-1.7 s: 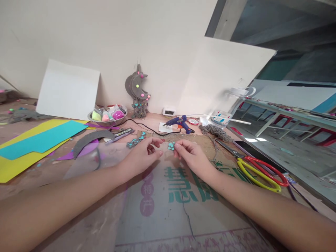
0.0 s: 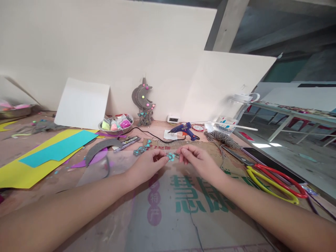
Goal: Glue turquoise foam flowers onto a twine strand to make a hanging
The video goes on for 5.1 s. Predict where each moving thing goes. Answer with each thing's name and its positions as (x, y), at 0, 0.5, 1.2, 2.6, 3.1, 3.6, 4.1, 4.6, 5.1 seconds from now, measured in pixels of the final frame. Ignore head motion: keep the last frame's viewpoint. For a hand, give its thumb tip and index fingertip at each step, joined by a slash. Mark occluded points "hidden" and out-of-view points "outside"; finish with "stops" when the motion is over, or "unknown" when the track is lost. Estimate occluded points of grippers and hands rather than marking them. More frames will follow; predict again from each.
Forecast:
small pink thread snips: hidden (183, 157) (199, 130) (179, 159) (179, 157) (178, 158) (176, 158) (181, 152) (183, 148)
right hand: (182, 149)/(180, 156) (187, 157)/(185, 157) (199, 134)/(196, 139) (180, 162)/(175, 155) (182, 161)/(177, 154) (181, 162)/(176, 154) (180, 162)/(175, 155) (183, 155)/(178, 147) (182, 150)/(180, 155)

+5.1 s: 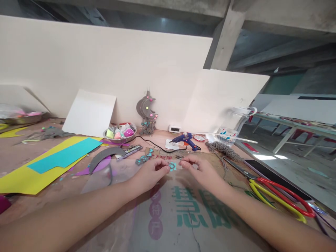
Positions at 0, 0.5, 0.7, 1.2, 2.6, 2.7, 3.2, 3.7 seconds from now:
turquoise foam flower with twine: (172, 167) (177, 169) (176, 173) (177, 168) (172, 169) (172, 168) (170, 164) (166, 159)
blue hot glue gun: (186, 139) (186, 139) (186, 139) (186, 139) (186, 139) (184, 140) (192, 135) (200, 167)
left hand: (172, 167)/(168, 172) (171, 167)/(169, 174) (170, 163)/(172, 164) (168, 175)/(177, 171) (170, 169)/(168, 174) (169, 167)/(167, 172) (168, 164)/(165, 169) (164, 161)/(161, 166)
right hand: (183, 161)/(181, 166) (181, 165)/(182, 174) (180, 169)/(181, 177) (181, 165)/(181, 171) (190, 147)/(192, 138) (186, 145)/(187, 139) (189, 141)/(190, 143) (195, 172)/(194, 173)

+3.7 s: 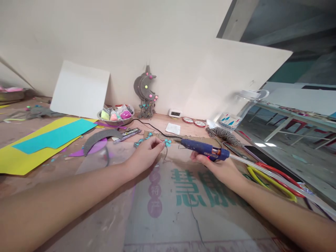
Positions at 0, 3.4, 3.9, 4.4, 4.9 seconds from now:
blue hot glue gun: (206, 150) (195, 117) (186, 122) stops
right hand: (197, 155)/(195, 156) (192, 122)/(194, 124) (188, 128)/(190, 128) (178, 153)/(184, 151) (180, 155)/(178, 152)

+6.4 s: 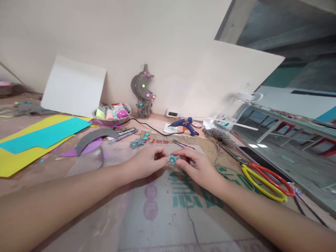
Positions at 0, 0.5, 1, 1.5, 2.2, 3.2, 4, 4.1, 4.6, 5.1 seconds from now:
right hand: (177, 160)/(173, 157) (177, 159)/(175, 162) (177, 155)/(178, 163) (175, 155)/(177, 164) stops

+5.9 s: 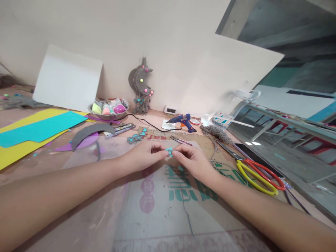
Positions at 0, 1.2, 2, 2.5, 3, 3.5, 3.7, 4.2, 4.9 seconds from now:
turquoise foam flower with twine: (170, 152) (170, 152) (169, 149) (168, 150) (168, 151) (168, 151) (168, 150) (165, 141) (166, 143)
small pink thread snips: (181, 141) (181, 138) (185, 148) (180, 149) (179, 149) (178, 151) (177, 151) (179, 153) (178, 146)
left hand: (168, 152)/(163, 161) (168, 152)/(165, 158) (166, 150)/(162, 156) (165, 151)/(161, 157) (165, 152)/(161, 158) (165, 151)/(161, 157) (166, 151)/(162, 157) (165, 142)/(159, 149) (165, 143)/(160, 150)
right hand: (173, 152)/(174, 159) (187, 141)/(180, 138) (184, 151)/(180, 143) (182, 152)/(176, 143) (181, 153)/(175, 144) (181, 153)/(175, 146) (181, 153)/(175, 145) (181, 156)/(176, 149) (181, 150)/(175, 143)

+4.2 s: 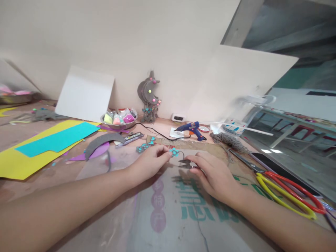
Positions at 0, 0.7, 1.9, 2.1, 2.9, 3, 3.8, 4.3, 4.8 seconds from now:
turquoise foam flower with twine: (174, 151) (176, 154) (177, 157) (177, 157) (176, 158) (177, 158) (180, 164) stops
small pink thread snips: (190, 165) (188, 157) (188, 160) (187, 160) (196, 145) (191, 150) (187, 153) stops
left hand: (174, 153)/(169, 159) (174, 154)/(169, 161) (174, 158)/(170, 165) (174, 159)/(170, 165) (175, 158)/(171, 165) (175, 158)/(172, 165) (178, 165)/(176, 172) (176, 162)/(174, 170) (177, 164)/(174, 171)
right hand: (192, 168)/(186, 160) (191, 161)/(184, 153) (190, 163)/(184, 156) (190, 164)/(184, 157) (197, 152)/(192, 141) (194, 154)/(190, 142) (185, 164)/(183, 170) (189, 159)/(187, 167) (191, 156)/(193, 165)

